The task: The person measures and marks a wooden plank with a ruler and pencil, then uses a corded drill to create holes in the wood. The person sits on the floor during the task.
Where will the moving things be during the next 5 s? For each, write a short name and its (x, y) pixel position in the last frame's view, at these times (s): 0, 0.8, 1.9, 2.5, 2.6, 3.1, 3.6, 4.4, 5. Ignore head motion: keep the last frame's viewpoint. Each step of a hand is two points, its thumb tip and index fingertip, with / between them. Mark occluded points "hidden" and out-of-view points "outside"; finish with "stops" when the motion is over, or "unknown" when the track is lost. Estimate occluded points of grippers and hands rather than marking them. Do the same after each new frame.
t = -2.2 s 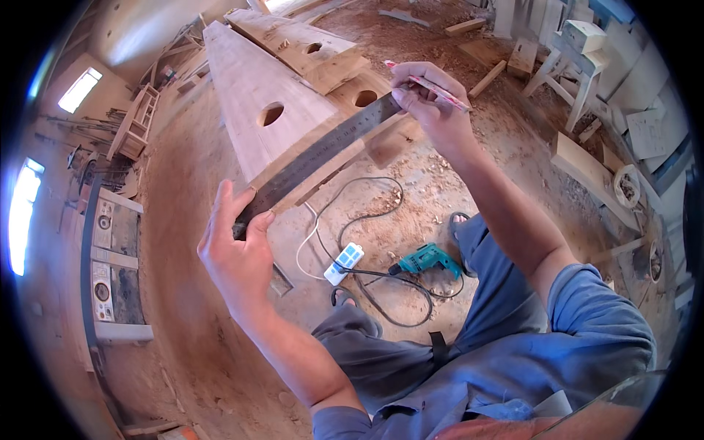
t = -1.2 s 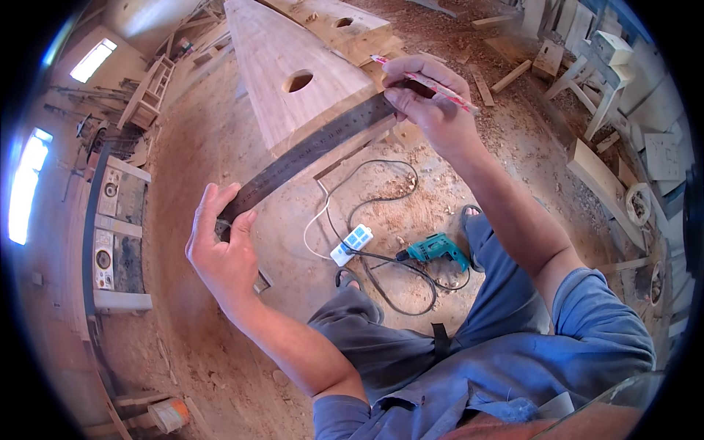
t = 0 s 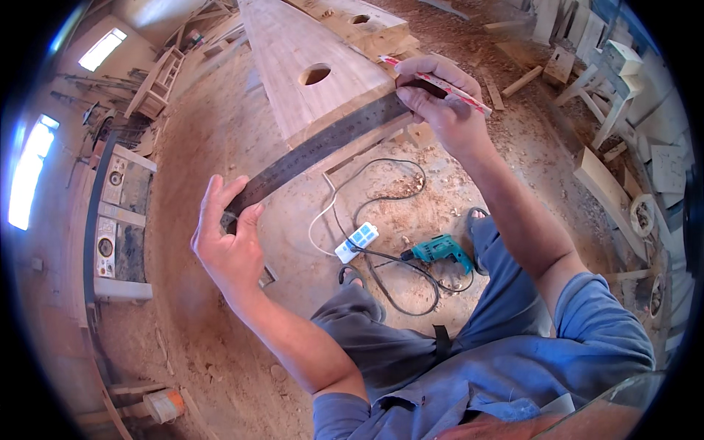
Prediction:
metal ruler: (319, 147) (335, 137) (306, 308) (329, 329) stops
red and white pencil: (438, 82) (444, 80) (415, 312) (392, 302) (392, 302) (392, 302) hidden hidden hidden
teal corded drill: (438, 250) (438, 250) (438, 250) (438, 250) (438, 250) (427, 260) (444, 239) (477, 295) (472, 281)
left hand: (254, 206)/(237, 180) (259, 206)/(240, 175) (328, 346)/(319, 340) (356, 397)/(349, 394) (341, 383)/(336, 381) (295, 334)/(285, 332) (400, 255)/(391, 245) (475, 304)/(487, 267) (450, 258)/(475, 248)
right hand: (401, 89)/(397, 71) (405, 89)/(401, 70) (432, 322)/(423, 319) (452, 275)/(445, 259) (467, 265)/(472, 242) (440, 284)/(439, 283) (461, 275)/(464, 257) (453, 333)/(458, 320) (453, 321)/(456, 305)

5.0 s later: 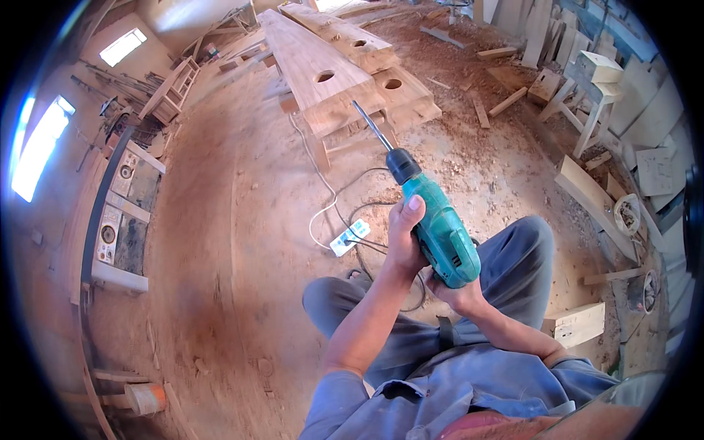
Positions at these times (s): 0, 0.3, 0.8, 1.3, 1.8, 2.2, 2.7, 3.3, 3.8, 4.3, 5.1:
left hand: (412, 194)/(438, 198) (411, 201)/(438, 201) (419, 208)/(437, 194) (417, 201)/(436, 191) (425, 201)/(441, 194) (425, 201)/(441, 193) (420, 205)/(438, 201) stops

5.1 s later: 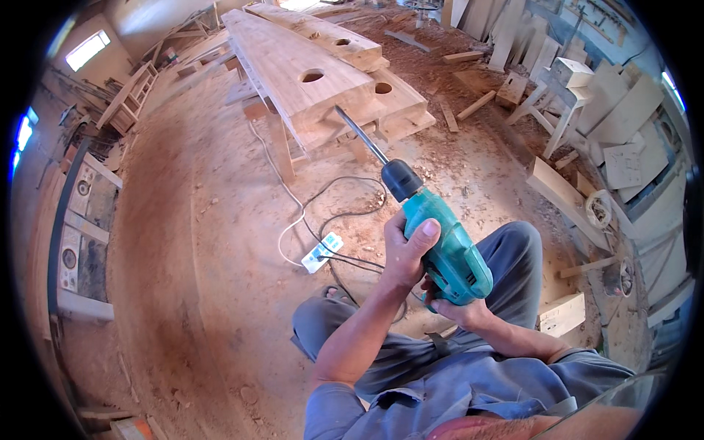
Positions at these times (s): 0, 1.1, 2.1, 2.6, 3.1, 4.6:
right hand: (434, 304)/(429, 276) (436, 304)/(429, 274) (435, 305)/(429, 278) (434, 301)/(430, 282) (436, 299)/(430, 274) (436, 312)/(436, 299)

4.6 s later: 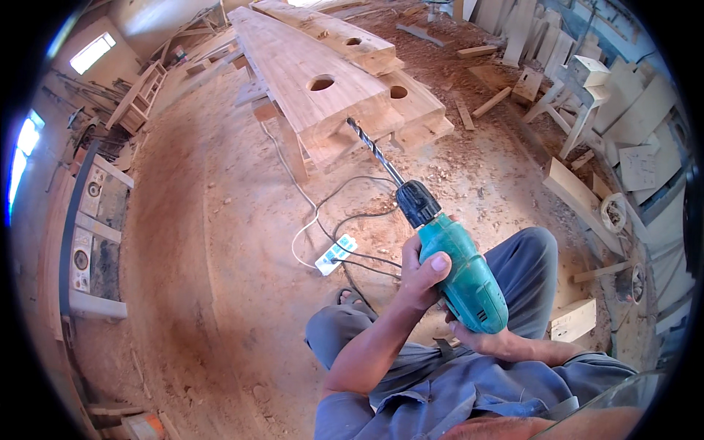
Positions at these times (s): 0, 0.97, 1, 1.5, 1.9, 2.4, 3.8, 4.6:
teal corded drill: (460, 265) (461, 269) (460, 271) (437, 281) (407, 291) (409, 295) (431, 281) (433, 283)
left hand: (442, 259)/(457, 222) (410, 243)/(457, 207) (409, 245)/(454, 206) (386, 256)/(436, 203) (391, 274)/(425, 248) (391, 273)/(431, 249) (441, 258)/(437, 240) (442, 262)/(440, 244)
right hand: (449, 326)/(450, 314) (464, 347)/(466, 309) (462, 348)/(465, 309) (438, 359)/(443, 298) (424, 350)/(436, 285) (427, 353)/(436, 287) (440, 343)/(442, 290) (435, 346)/(445, 304)

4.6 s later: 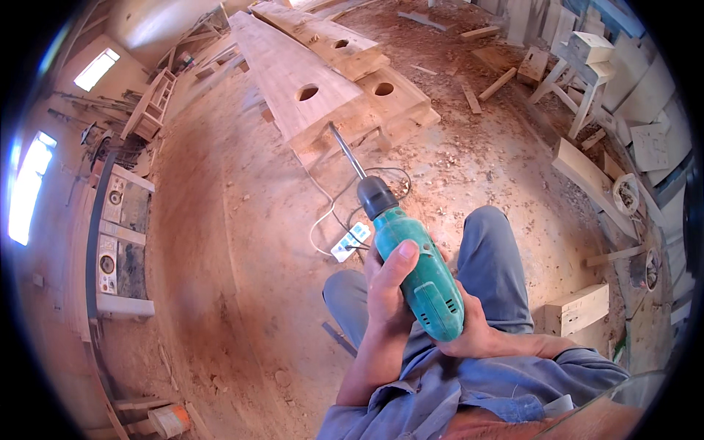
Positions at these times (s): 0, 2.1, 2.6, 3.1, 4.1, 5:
teal corded drill: (415, 266) (416, 262) (415, 263) (415, 260) (415, 259) (416, 251)
left hand: (410, 247)/(418, 230) (409, 235)/(422, 229) (410, 236)/(422, 228) (410, 235)/(421, 226) (410, 232)/(421, 224) (404, 227)/(422, 223)

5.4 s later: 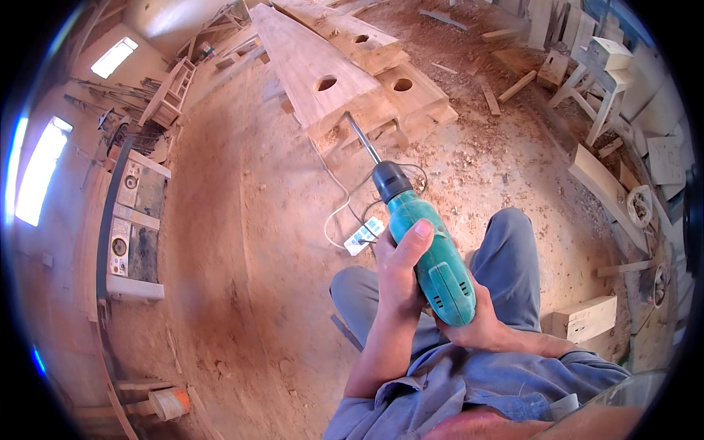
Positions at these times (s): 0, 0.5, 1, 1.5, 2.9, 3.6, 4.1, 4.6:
left hand: (422, 224)/(435, 221) (419, 221)/(435, 217) (421, 221)/(432, 216) (420, 219)/(435, 216) (418, 218)/(435, 216) (421, 219)/(430, 218) (414, 200)/(427, 202) (302, 165)/(316, 160)

